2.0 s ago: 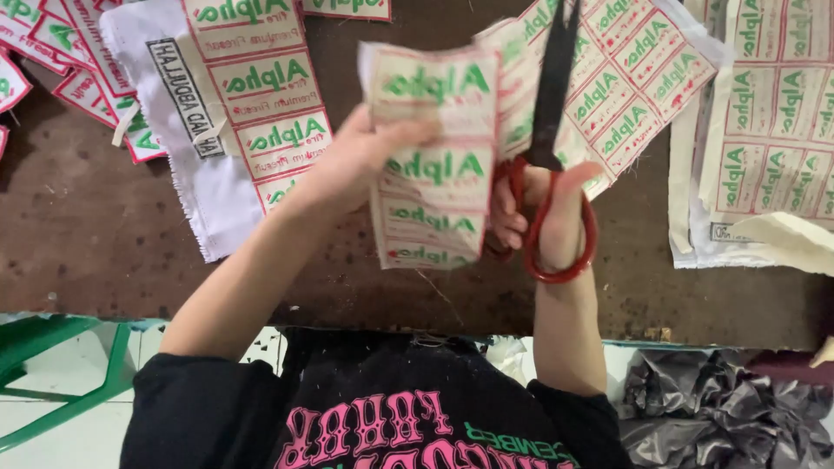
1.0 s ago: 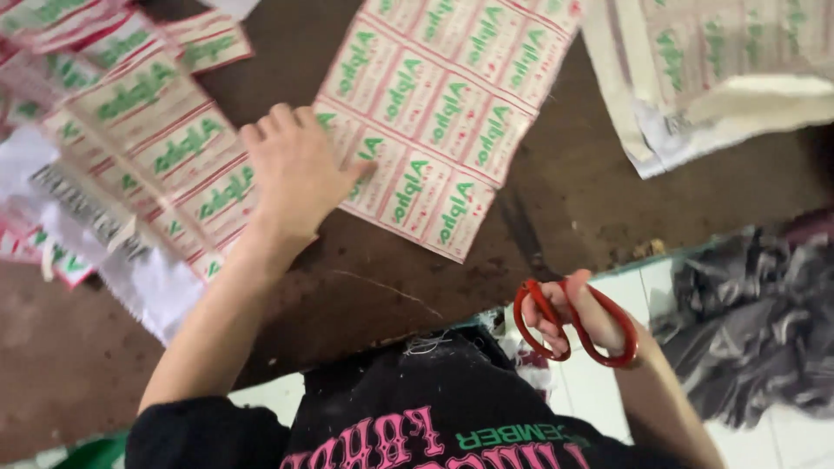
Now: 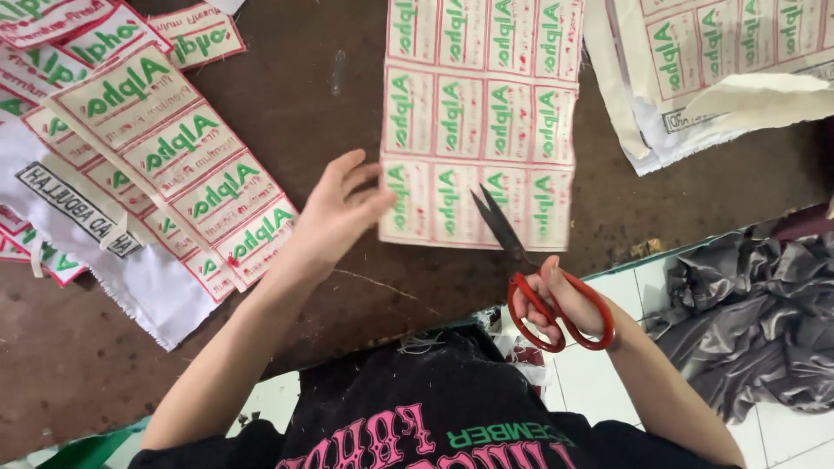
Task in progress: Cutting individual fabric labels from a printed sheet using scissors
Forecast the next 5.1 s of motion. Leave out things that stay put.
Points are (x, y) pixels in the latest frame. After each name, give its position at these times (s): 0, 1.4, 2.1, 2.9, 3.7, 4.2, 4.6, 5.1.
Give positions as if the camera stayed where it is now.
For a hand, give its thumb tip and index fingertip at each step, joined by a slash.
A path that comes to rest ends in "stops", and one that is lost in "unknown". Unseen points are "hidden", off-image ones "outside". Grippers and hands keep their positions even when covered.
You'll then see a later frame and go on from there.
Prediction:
red-handled scissors: (528, 267) (507, 312) (516, 267) (497, 262) (478, 268) (477, 271) (478, 273) (470, 268)
printed fabric label sheet: (480, 117) (398, 82) (395, 55) (398, 100) (396, 123) (391, 125) (389, 130) (390, 137)
left hand: (393, 200)/(356, 153) (410, 137)/(406, 103) (417, 111)/(425, 94) (372, 181)/(376, 151) (370, 201)/(371, 174) (372, 202)/(374, 174) (373, 204)/(378, 175) (373, 212)/(380, 180)
right hand: (553, 253)/(518, 315) (481, 347)/(523, 311) (497, 309)/(515, 236) (546, 292)/(471, 266) (510, 312)/(457, 281) (516, 315)/(453, 277) (516, 307)/(454, 278) (505, 307)/(446, 280)

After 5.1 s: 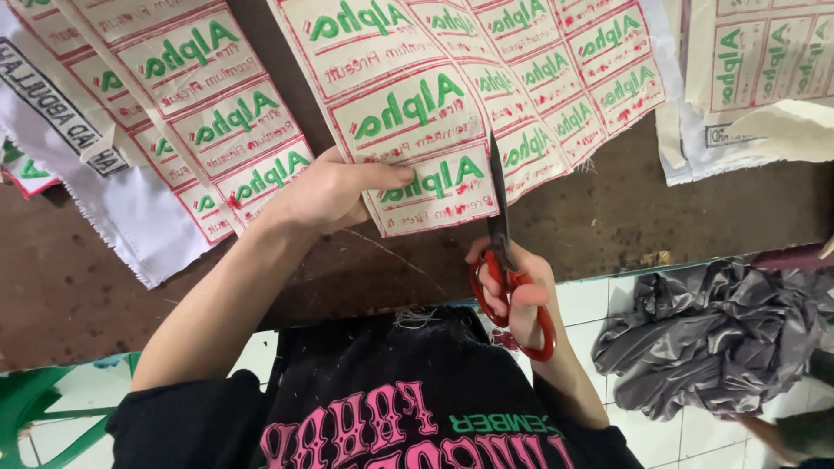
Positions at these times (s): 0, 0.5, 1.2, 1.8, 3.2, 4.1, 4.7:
red-handled scissors: (503, 254) (504, 250) (500, 249) (497, 251) (489, 257) stops
printed fabric label sheet: (476, 94) (480, 93) (473, 100) (490, 101) (473, 115) stops
left hand: (408, 175)/(419, 141) (412, 178)/(430, 140) (408, 193)/(437, 156) (385, 156)/(413, 131) (359, 181)/(384, 151) (358, 196)/(377, 167) (370, 197)/(392, 165)
right hand: (544, 304)/(467, 261) (506, 284)/(475, 277) (526, 279)/(471, 287) (519, 286)/(472, 295) (525, 286)/(466, 298) (535, 291)/(447, 302) (533, 289)/(442, 295)

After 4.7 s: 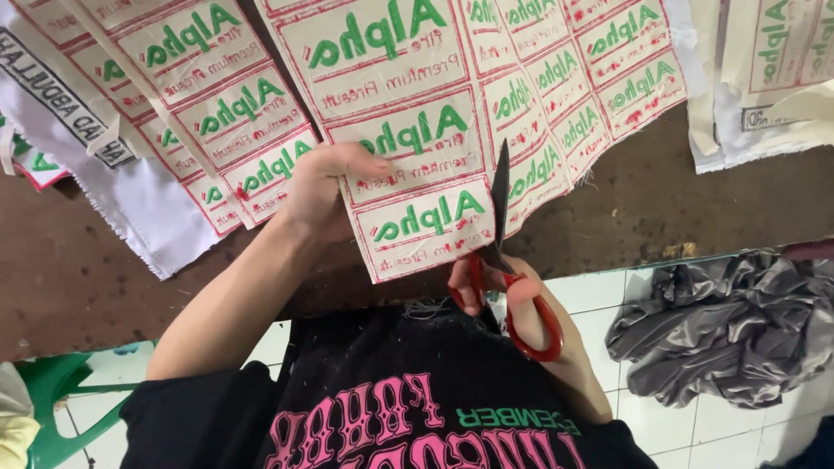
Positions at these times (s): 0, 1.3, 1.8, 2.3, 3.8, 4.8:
left hand: (379, 187)/(401, 153) (364, 193)/(385, 169) (362, 197)/(386, 176) (375, 194)/(391, 176) (359, 157)/(369, 158) (353, 161)/(370, 159)
right hand: (546, 290)/(451, 290) (509, 266)/(466, 299) (514, 266)/(473, 295) (504, 266)/(489, 281) (531, 285)/(470, 260) (497, 289)/(458, 277)

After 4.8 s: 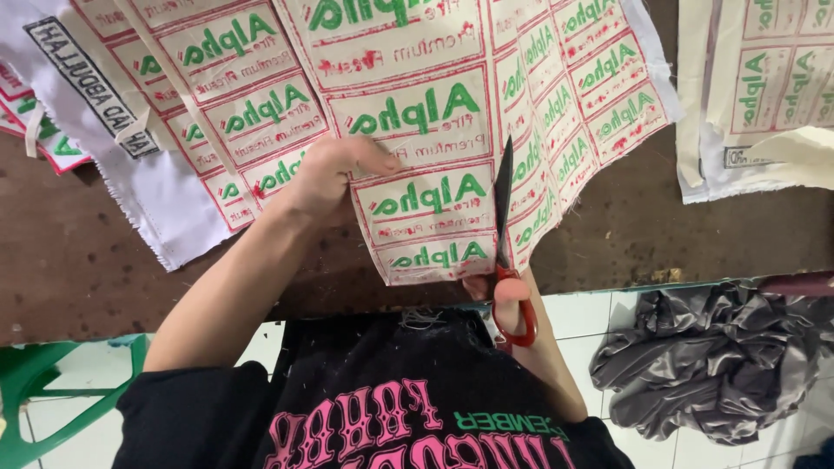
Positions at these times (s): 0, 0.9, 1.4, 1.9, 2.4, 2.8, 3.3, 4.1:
red-handled scissors: (502, 254) (496, 243) (517, 286) (513, 247) (500, 244) (501, 243) (504, 239) (489, 230)
printed fabric label sheet: (502, 115) (496, 111) (513, 115) (518, 130) (515, 126) (514, 123) (516, 122) (524, 116)
left hand: (375, 167)/(391, 166) (385, 166)/(400, 167) (385, 170)/(400, 183) (399, 196)/(432, 163) (380, 188)/(409, 164) (373, 182)/(398, 162) (382, 192)/(408, 177) (428, 121)/(420, 86)
right hand: (510, 295)/(467, 284) (490, 257)/(477, 278) (574, 321)/(503, 341) (557, 291)/(475, 279) (503, 255)/(478, 290) (537, 276)/(470, 288) (501, 248)/(478, 280) (534, 284)/(458, 272)

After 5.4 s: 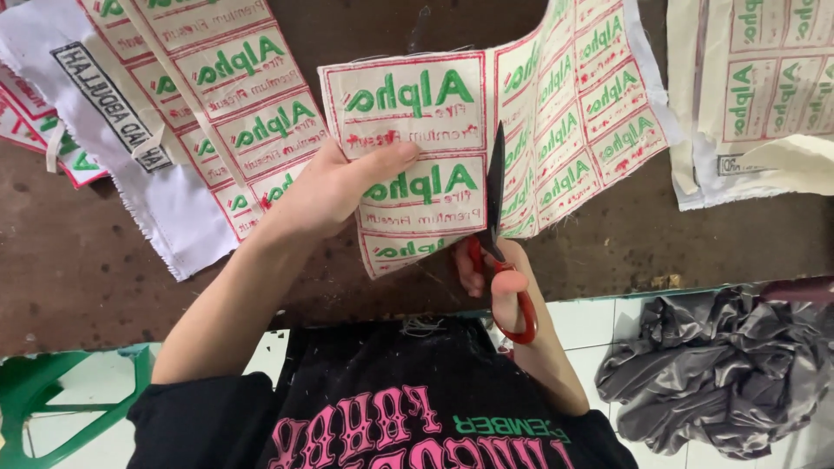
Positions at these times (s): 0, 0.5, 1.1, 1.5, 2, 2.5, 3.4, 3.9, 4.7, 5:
red-handled scissors: (493, 240) (490, 232) (489, 232) (497, 236) (488, 222) (490, 227) (492, 224) (492, 214) (482, 197) (472, 198)
printed fabric label sheet: (515, 137) (515, 128) (516, 124) (522, 129) (523, 124) (525, 121) (548, 101) (562, 76) (515, 78) (515, 78)
fabric strip of Alpha labels: hidden hidden hidden hidden hidden hidden (414, 182) (411, 182) (399, 191) (392, 192)
left hand: (422, 147)/(428, 130) (428, 161)/(437, 143) (415, 114)/(426, 108) (418, 125)/(417, 130) (412, 126)/(418, 123) (408, 124)/(415, 123) (411, 134)/(405, 145) (407, 136)/(394, 151) (392, 143)/(368, 166) (383, 145)/(357, 170)
right hand: (526, 291)/(466, 284) (514, 287)/(464, 279) (513, 273)/(464, 278) (544, 277)/(473, 283) (511, 270)/(486, 276) (529, 274)/(477, 276) (513, 270)/(494, 276) (507, 262)/(493, 262) (509, 249)/(490, 251) (501, 240)/(481, 250)

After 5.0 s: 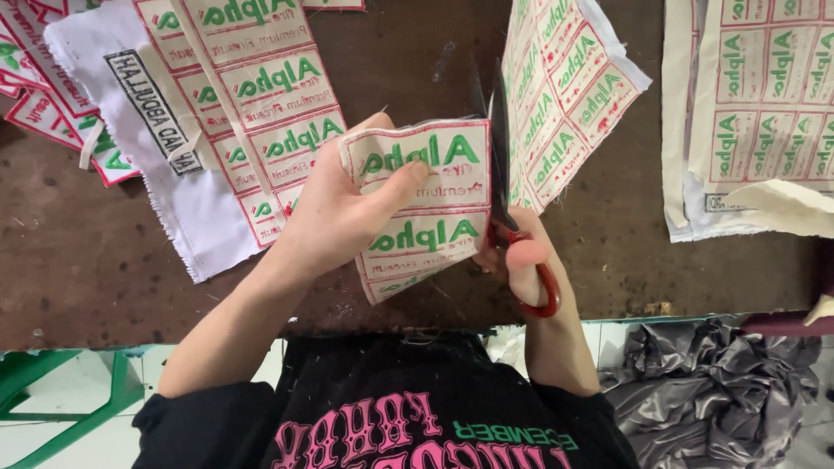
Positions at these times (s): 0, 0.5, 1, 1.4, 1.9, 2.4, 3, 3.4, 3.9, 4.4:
red-handled scissors: (502, 215) (521, 195) (571, 284) (542, 262) (535, 260) (542, 270) (561, 299) (604, 291) (620, 285) (573, 312)
printed fabric label sheet: (567, 98) (567, 98) (567, 98) (567, 98) (602, 112) (592, 118) (557, 133) (558, 112) (581, 119) (544, 127)
fabric strip of Alpha labels: (420, 206) (380, 180) (282, 91) (284, 102) stops
left hand: (427, 162)/(402, 183) (373, 136)/(375, 119) (261, 1)/(287, 8) (470, 224)/(461, 196) (455, 181)/(466, 177) (488, 154)/(473, 166) (496, 152)/(505, 137) (480, 143)/(492, 137) (480, 158)/(490, 135) (470, 173)/(481, 154)
right hand: (535, 253)/(501, 265) (567, 229)/(501, 246) (544, 290)/(575, 315) (510, 277)/(558, 301) (507, 275)/(551, 295) (509, 280)/(554, 299) (546, 317)/(579, 329) (574, 304)/(643, 296) (608, 301)/(619, 317) (613, 330)/(564, 358)

